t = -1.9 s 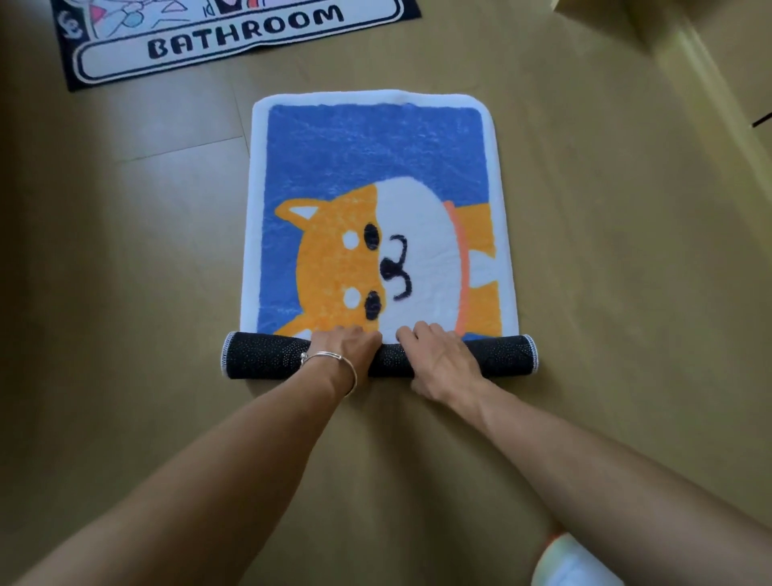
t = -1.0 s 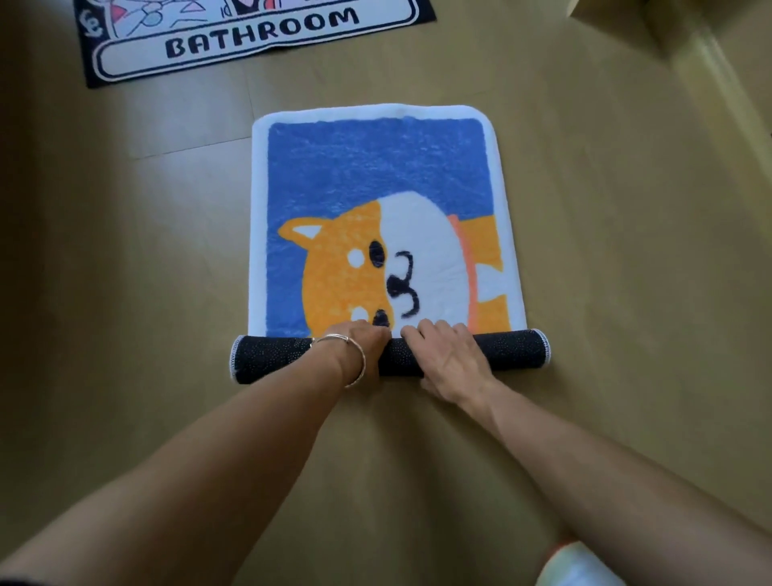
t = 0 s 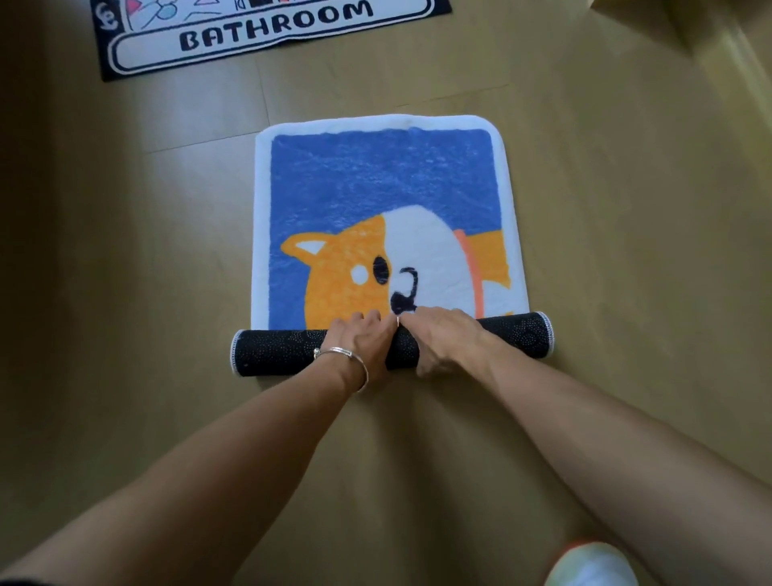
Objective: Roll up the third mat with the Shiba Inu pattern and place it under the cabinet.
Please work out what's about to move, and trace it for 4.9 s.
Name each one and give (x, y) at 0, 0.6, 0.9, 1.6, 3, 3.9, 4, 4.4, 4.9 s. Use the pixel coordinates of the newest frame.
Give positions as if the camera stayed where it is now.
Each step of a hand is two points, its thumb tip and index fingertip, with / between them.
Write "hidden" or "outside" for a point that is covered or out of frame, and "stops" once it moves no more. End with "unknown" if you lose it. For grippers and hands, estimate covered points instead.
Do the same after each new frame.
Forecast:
blue Shiba Inu mat with black backing: (388, 248) (380, 251) (380, 258) (370, 273) (368, 281) (368, 320) (367, 317) (372, 328) (370, 344)
left hand: (384, 354)/(386, 324) (396, 359)/(386, 325) (400, 376)/(396, 327) (375, 374)/(367, 342) (373, 365)/(373, 315) (378, 377)/(372, 323) (376, 379)/(378, 301) (383, 374)/(371, 316) (382, 386)/(376, 305)
right hand: (421, 361)/(411, 329) (417, 353)/(406, 313) (423, 368)/(411, 337) (409, 366)/(399, 323) (409, 356)/(400, 314) (406, 373)/(387, 307) (401, 366)/(391, 309) (395, 365)/(398, 311) (387, 370)/(392, 300)

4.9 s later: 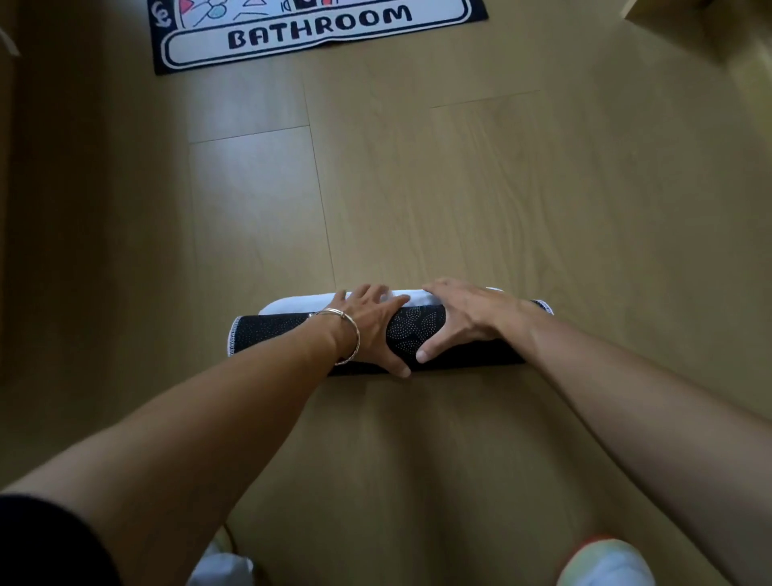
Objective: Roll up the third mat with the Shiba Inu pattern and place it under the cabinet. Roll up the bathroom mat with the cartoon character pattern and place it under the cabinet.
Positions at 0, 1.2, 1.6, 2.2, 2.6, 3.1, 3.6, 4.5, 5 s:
blue Shiba Inu mat with black backing: (398, 332) (429, 215) (517, 37) (740, 120) (667, 205) (740, 399) (754, 444) outside outside
left hand: (409, 373)/(405, 296) (474, 251)/(439, 194) outside/(579, 41) outside outside outside outside outside outside
right hand: (416, 357)/(421, 292) (487, 228)/(501, 154) (599, 96)/(661, 3) outside outside outside outside outside outside

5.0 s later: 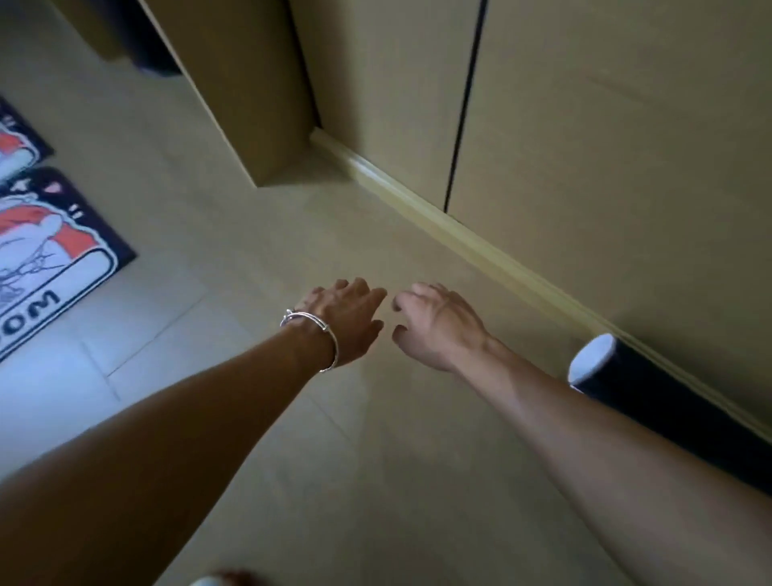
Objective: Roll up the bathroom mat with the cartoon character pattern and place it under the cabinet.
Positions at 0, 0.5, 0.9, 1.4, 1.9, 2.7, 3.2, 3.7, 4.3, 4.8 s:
black cartoon character bathroom mat: (42, 256) (42, 256) (42, 256) (42, 256) (42, 256) (42, 256) outside outside (81, 308) (96, 311)
left hand: (386, 315)/(384, 284) (158, 295)/(170, 253) (13, 276)/(35, 263) outside outside outside outside outside (15, 437)/(4, 446) outside
right hand: (397, 320)/(393, 300) (232, 317)/(240, 303) outside outside outside outside outside outside (13, 299)/(56, 318) (41, 304)/(83, 319)

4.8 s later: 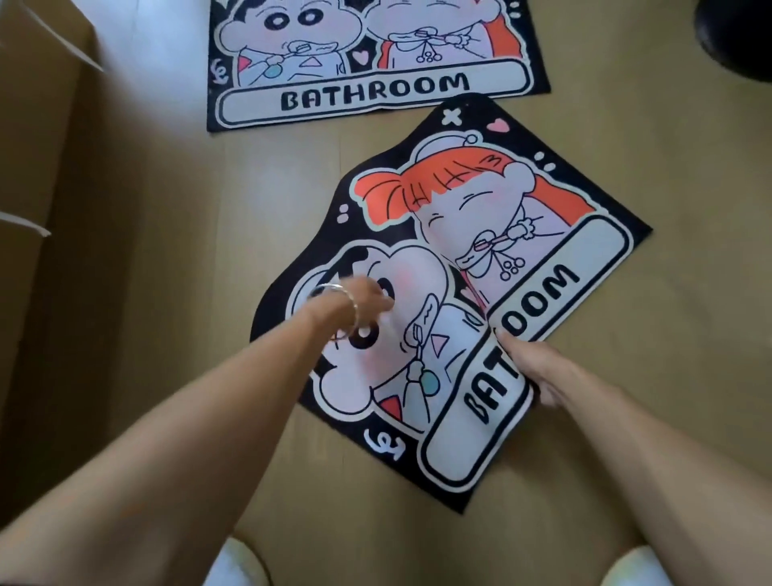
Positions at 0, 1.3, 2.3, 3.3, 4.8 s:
black cartoon character bathroom mat: (444, 284) (413, 276) (415, 278) (417, 271) (411, 263)
left hand: (390, 302)/(381, 312) (295, 368)/(290, 366) (415, 448)/(410, 448) (413, 417)/(424, 406) (398, 400)/(404, 399)
right hand: (488, 325)/(492, 351) (395, 364)/(393, 334) (461, 440)/(464, 442) (445, 421)/(449, 421) (456, 411)/(447, 399)

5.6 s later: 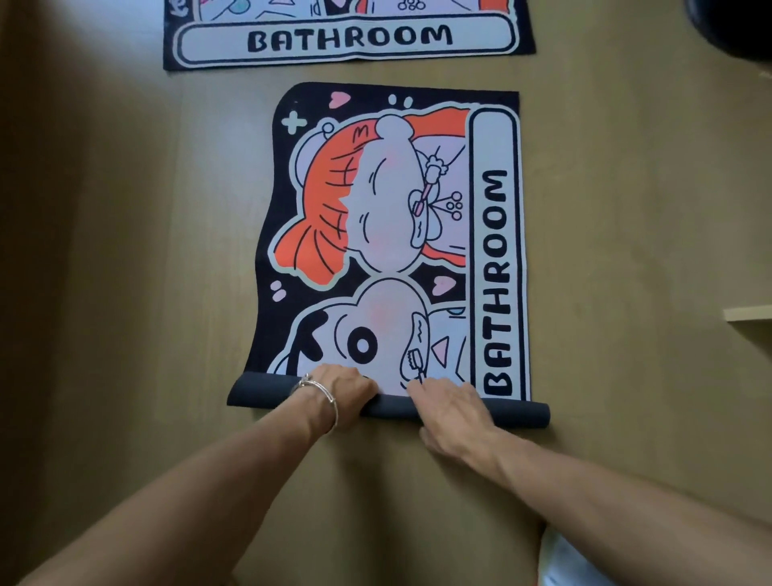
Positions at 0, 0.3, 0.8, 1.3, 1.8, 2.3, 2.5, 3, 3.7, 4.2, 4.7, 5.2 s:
black cartoon character bathroom mat: (391, 256) (393, 256) (382, 257) (380, 257) (378, 254) (378, 253) (377, 249) (378, 248) (377, 234) (378, 226) (377, 220) (378, 212)
left hand: (363, 395)/(370, 392) (367, 399)/(373, 385) (378, 390)/(381, 379) (373, 393)/(380, 378) (376, 384)/(383, 368) (377, 385)/(387, 358) (366, 416)/(380, 364) (384, 408)/(377, 361) (384, 351)/(368, 326) (387, 330)/(377, 294) (384, 313)/(374, 272) (377, 351)/(364, 315)
right hand: (423, 413)/(412, 395) (420, 400)/(413, 394) (415, 403)/(404, 380) (424, 402)/(406, 369) (425, 410)/(402, 367) (420, 400)/(404, 367) (419, 395)/(405, 365) (391, 394)/(397, 339) (391, 348)/(395, 302) (393, 334)/(405, 306) (393, 345)/(409, 317) (388, 304)/(398, 259)

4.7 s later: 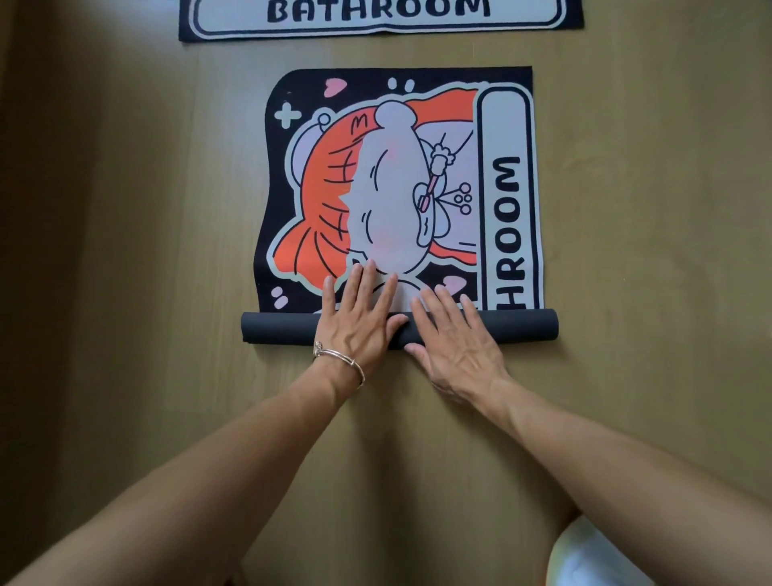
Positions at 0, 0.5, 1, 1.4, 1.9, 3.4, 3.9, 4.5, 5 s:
black cartoon character bathroom mat: (398, 210) (400, 202) (397, 188) (400, 188) (391, 247) (382, 249) (381, 267) (386, 271) (389, 279)
left hand: (401, 309)/(393, 265) (392, 346)/(380, 308) (411, 303)/(391, 238) (386, 283)/(382, 256) (384, 344)/(380, 314) (394, 324)/(378, 295) (385, 351)/(379, 303) (378, 337)/(374, 308) (375, 325)/(381, 304)
right hand: (409, 342)/(427, 313) (406, 299)/(418, 253) (416, 302)/(417, 248) (437, 287)/(421, 260) (425, 336)/(413, 321) (419, 323)/(408, 304) (406, 338)/(399, 300) (416, 340)/(405, 304) (418, 350)/(403, 310)

